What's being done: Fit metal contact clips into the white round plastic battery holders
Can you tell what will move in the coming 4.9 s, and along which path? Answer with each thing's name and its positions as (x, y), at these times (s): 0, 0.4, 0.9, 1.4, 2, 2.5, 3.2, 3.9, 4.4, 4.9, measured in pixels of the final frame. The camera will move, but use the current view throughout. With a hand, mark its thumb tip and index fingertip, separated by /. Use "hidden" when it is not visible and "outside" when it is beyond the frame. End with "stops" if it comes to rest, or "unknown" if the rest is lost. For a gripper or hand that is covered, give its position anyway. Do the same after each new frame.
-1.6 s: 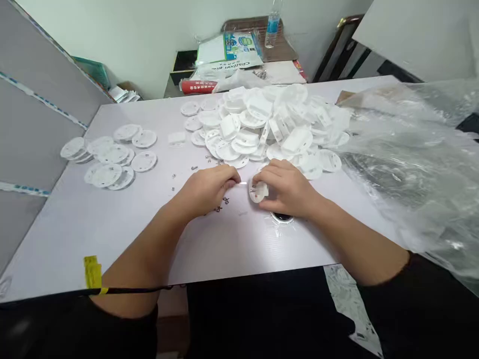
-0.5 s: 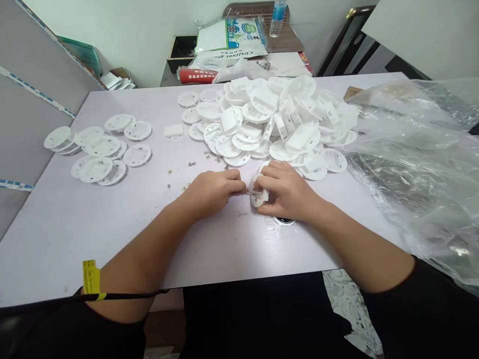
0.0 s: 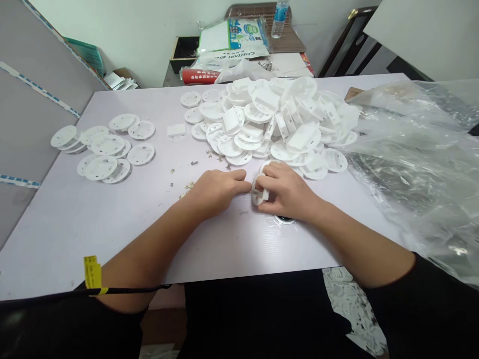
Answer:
white round battery holder: (260, 191) (259, 191) (263, 184) (262, 170) (259, 182) (199, 162) (133, 140) stops
white round battery holder: hidden hidden hidden hidden hidden (271, 169) (267, 173) (256, 185) (258, 185) (262, 187)
thin metal hand tool: (251, 190) (253, 189) (237, 178) (226, 172) (220, 176) (132, 125) (212, 160) (221, 166) (219, 163) (226, 164)
left hand: (227, 189)/(239, 195) (231, 190)/(242, 195) (242, 186)/(251, 178) (252, 180)/(245, 177) (246, 185)/(235, 186) (153, 126)/(146, 129) (219, 167)/(217, 166) (222, 169)/(221, 173) (228, 165)/(225, 169) (236, 167)/(232, 171)
right hand: (262, 198)/(264, 195) (260, 198)/(266, 197) (265, 192)/(267, 183) (264, 173)/(255, 180) (255, 191)/(278, 199) (261, 180)/(265, 186) (264, 187)/(265, 185) (256, 191)/(258, 185) (253, 200)/(254, 172) (254, 189)/(267, 182)

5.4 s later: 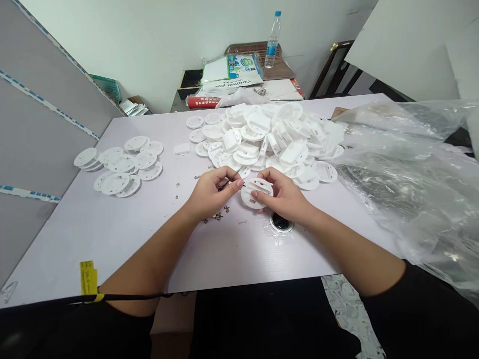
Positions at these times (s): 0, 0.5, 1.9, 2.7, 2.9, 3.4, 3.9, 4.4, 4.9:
thin metal hand tool: (230, 179) (229, 180) (237, 183) (238, 184) (239, 184) (238, 187) (244, 195) stops
left hand: (244, 183)/(238, 186) (240, 184)/(236, 186) (250, 187)/(240, 188) (252, 185)/(242, 186) (251, 185)/(242, 186) (252, 190)/(242, 190) (237, 195)/(246, 196) (239, 197)/(248, 199) (236, 197)/(243, 201)
right hand: (250, 194)/(260, 186) (250, 196)/(254, 185) (254, 194)/(252, 187) (256, 191)/(251, 188) (255, 191)/(250, 189) (243, 217)/(250, 178) (249, 211)/(252, 191) (251, 212)/(255, 195) (251, 212)/(255, 195)

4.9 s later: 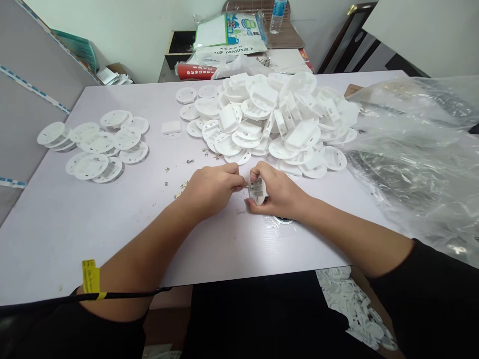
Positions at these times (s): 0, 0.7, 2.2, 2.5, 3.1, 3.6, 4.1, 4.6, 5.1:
white round battery holder: (257, 190) (258, 191) (267, 184) (262, 188) (260, 190) (260, 191) (267, 175) (262, 170) (261, 173)
thin metal hand tool: (245, 184) hidden hidden (249, 179) (248, 184) (245, 181) (241, 179) (229, 169) (222, 168)
left hand: (234, 185)/(241, 190) (229, 189)/(243, 187) (223, 178)/(244, 172) (238, 181)/(250, 179) (240, 184)/(249, 187) (233, 188)/(238, 194) (248, 184)/(257, 179) (253, 182)/(248, 177) (254, 187)/(235, 182)
right hand: (250, 201)/(256, 184) (251, 201)/(256, 184) (256, 196)/(263, 180) (255, 198)/(260, 180) (256, 199)/(258, 185) (255, 200)/(257, 187) (254, 184)/(263, 168) (276, 164)/(253, 184) (267, 173)/(257, 192)

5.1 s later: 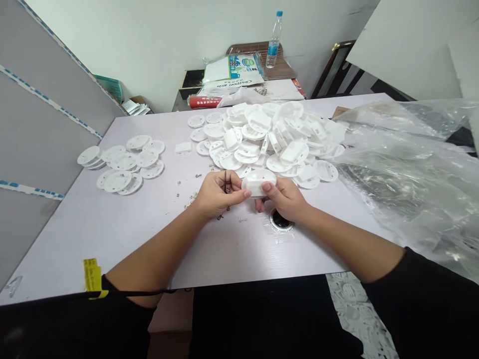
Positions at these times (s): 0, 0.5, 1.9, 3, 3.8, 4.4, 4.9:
white round battery holder: (258, 183) (258, 181) (252, 195) (253, 194) (256, 188) stops
thin metal hand tool: (225, 181) (225, 180) (207, 174) (213, 178) (238, 182) stops
left hand: (252, 195)/(237, 192) (244, 182)/(238, 178) (211, 181)/(210, 182) (204, 184)/(205, 185) (238, 186)/(244, 188) (243, 193)/(240, 183) (246, 190)/(239, 189)
right hand: (262, 184)/(256, 201) (259, 186)/(252, 195) (257, 198)/(245, 187) (252, 208)/(245, 187) (254, 196)/(248, 178) (256, 195)/(246, 184) (257, 194)/(252, 186)

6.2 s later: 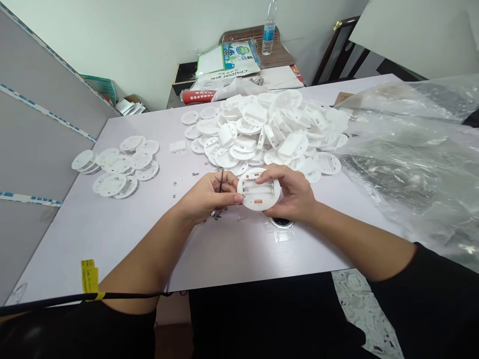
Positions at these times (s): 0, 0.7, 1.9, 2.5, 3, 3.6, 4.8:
thin metal hand tool: (222, 181) (223, 182) (224, 182) (233, 187) (248, 198) (250, 198) (255, 195)
left hand: (246, 198)/(235, 191) (246, 201)/(236, 195) (245, 205)/(234, 194) (233, 185)/(236, 175) (234, 196)/(243, 200) (237, 196)/(250, 199) (236, 199)/(246, 202)
right hand: (257, 207)/(259, 184) (255, 208)/(259, 190) (255, 209)/(259, 191) (261, 201)/(255, 188) (263, 205)/(260, 197) stops

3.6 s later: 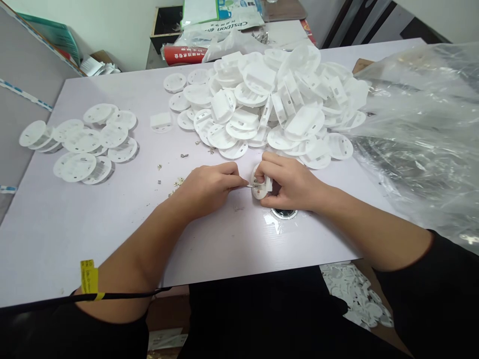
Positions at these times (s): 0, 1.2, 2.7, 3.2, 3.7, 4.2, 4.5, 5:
white round battery holder: (261, 184) (261, 186) hidden hidden (144, 114) (276, 160) (272, 152) (272, 152)
thin metal hand tool: (249, 185) (255, 182) (135, 126) (129, 114) (173, 132) (241, 159) (178, 168) (182, 170)
left hand: (234, 183)/(248, 186) (232, 187)/(244, 189) (160, 125)/(154, 123) (138, 121)/(131, 112) (155, 122)/(141, 107) (263, 162)/(262, 155) (191, 180)/(192, 174) (194, 179)/(193, 181)
right hand: (264, 194)/(263, 184) (262, 193)/(263, 186) (259, 173)/(257, 183) (258, 178)/(250, 185) (260, 177)/(250, 180) (272, 162)/(265, 158) (270, 152)/(267, 156) (269, 153)/(268, 158)

